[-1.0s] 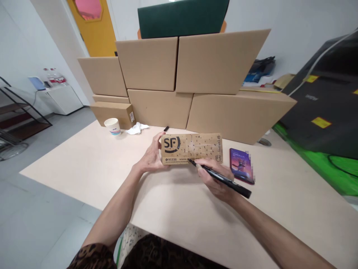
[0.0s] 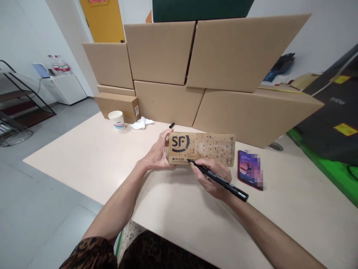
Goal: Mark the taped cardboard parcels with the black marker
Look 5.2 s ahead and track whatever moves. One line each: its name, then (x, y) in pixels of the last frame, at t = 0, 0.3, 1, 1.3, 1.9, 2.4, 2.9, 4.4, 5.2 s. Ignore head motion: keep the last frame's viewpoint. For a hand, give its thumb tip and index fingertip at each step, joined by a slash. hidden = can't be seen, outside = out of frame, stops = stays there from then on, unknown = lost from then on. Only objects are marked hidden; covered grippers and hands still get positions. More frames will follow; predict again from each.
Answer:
black marker: (218, 180) (215, 181) (226, 178) (223, 178) (226, 180) (231, 179) (234, 174) (242, 172) (240, 199)
right hand: (194, 164)/(196, 165) (191, 165)/(190, 166) (200, 161)/(202, 165) (199, 162)/(200, 164) (202, 165)/(202, 170) (205, 164)/(206, 169) (206, 159)/(208, 162) (213, 159)/(213, 163) (223, 183)/(216, 182)

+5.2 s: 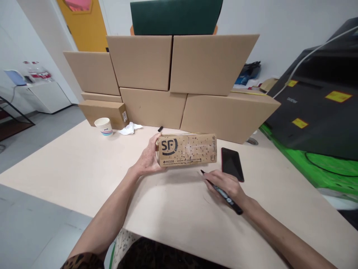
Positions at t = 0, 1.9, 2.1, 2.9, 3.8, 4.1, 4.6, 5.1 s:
black marker: (222, 192) (211, 195) stops
smartphone with red case: (232, 164) (229, 157) (230, 158) (238, 161) (217, 160) (243, 157) (235, 162) (233, 163)
right hand: (208, 180)/(202, 180) (222, 165)/(238, 154) (221, 164)/(232, 163) (239, 169)/(240, 169) (219, 169)/(223, 167) (241, 158)/(247, 166) (234, 160)/(243, 170) (242, 177)/(242, 173)

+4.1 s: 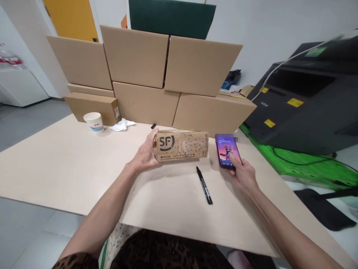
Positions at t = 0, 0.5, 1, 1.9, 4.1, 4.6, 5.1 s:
small SF cardboard parcel with yellow tape: (182, 146) (182, 146) (182, 146) (181, 146) (172, 142) (170, 141) (175, 136)
smartphone with red case: (228, 151) (221, 157) (219, 157) (221, 155) stops
left hand: (164, 160)/(158, 129) (166, 161)/(159, 128) (166, 160)/(159, 128) (165, 160)/(159, 128) (145, 129)/(155, 131) (144, 130)/(152, 131) (151, 136)/(152, 133)
right hand: (226, 152)/(231, 159) (220, 155)/(227, 163) (226, 169)/(227, 166) (238, 173)/(241, 168) (203, 145)/(187, 145) (202, 143)/(187, 150) (204, 147)/(195, 152)

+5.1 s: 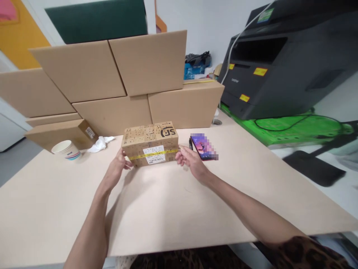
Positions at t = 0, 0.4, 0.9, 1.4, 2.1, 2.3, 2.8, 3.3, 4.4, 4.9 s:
small SF cardboard parcel with yellow tape: (151, 144) (150, 146) (154, 146) (159, 144) (152, 143) (150, 142) (139, 140) (144, 143) (143, 164) (147, 152)
left hand: (122, 153)/(130, 146) (126, 152)/(126, 147) (123, 157)/(117, 139) (128, 151)/(138, 144) (135, 152)/(143, 155) (124, 150)/(122, 142) (119, 156)/(104, 138) (141, 159)/(140, 148) (134, 172)/(126, 144) (127, 172)/(142, 144)
right hand: (180, 147)/(177, 153) (174, 155)/(171, 148) (183, 148)/(181, 140) (187, 153)/(183, 134) (160, 132)/(162, 116) (164, 137)/(166, 127) (159, 160)/(159, 150) (158, 165)/(159, 148) (175, 163)/(171, 134) (163, 167)/(163, 135)

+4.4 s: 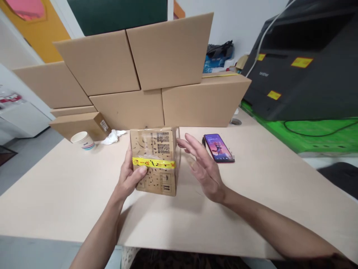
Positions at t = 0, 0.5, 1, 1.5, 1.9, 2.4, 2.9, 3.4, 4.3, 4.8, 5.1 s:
small SF cardboard parcel with yellow tape: (155, 161) (160, 149) (169, 136) (164, 146) (159, 152) (172, 149) (156, 151) (151, 145) (168, 151) (171, 149) (171, 150)
left hand: (145, 168)/(138, 138) (139, 168)/(154, 139) (158, 166)/(149, 141) (146, 152)/(147, 141) (138, 148)/(151, 144) (151, 155)/(157, 142) (140, 153)/(149, 145) (131, 145)/(127, 140) (132, 144)/(146, 143) (131, 144)/(151, 145) (134, 147)/(151, 151)
right hand: (190, 164)/(187, 132) (177, 167)/(177, 132) (187, 142)/(175, 135) (173, 158)/(169, 141) (182, 160)/(174, 143) (184, 142)/(180, 136) (185, 148)/(174, 140) (170, 168)/(164, 152) (196, 133)/(188, 128) (202, 127)/(193, 123) (201, 125)/(194, 122)

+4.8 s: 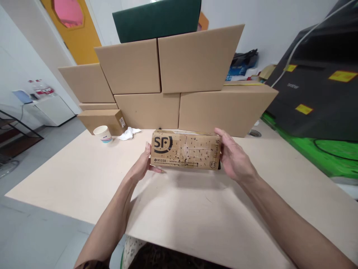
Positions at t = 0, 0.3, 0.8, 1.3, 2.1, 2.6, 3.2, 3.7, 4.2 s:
black marker: (218, 150) (218, 150) (218, 150) (219, 155) (219, 160) (224, 147) (258, 150) (261, 159) (253, 159)
left hand: (148, 141)/(165, 145) (151, 144)/(164, 150) (146, 141)/(157, 147) (160, 157)/(154, 135) (167, 169)/(156, 134) stops
right hand: (221, 132)/(211, 128) (221, 131)/(211, 127) (219, 133)/(208, 129) (217, 130)/(205, 135) (222, 161)/(214, 160) (220, 147)/(220, 150) (243, 141)/(246, 141) (233, 144)/(229, 144) (219, 146)/(224, 150)

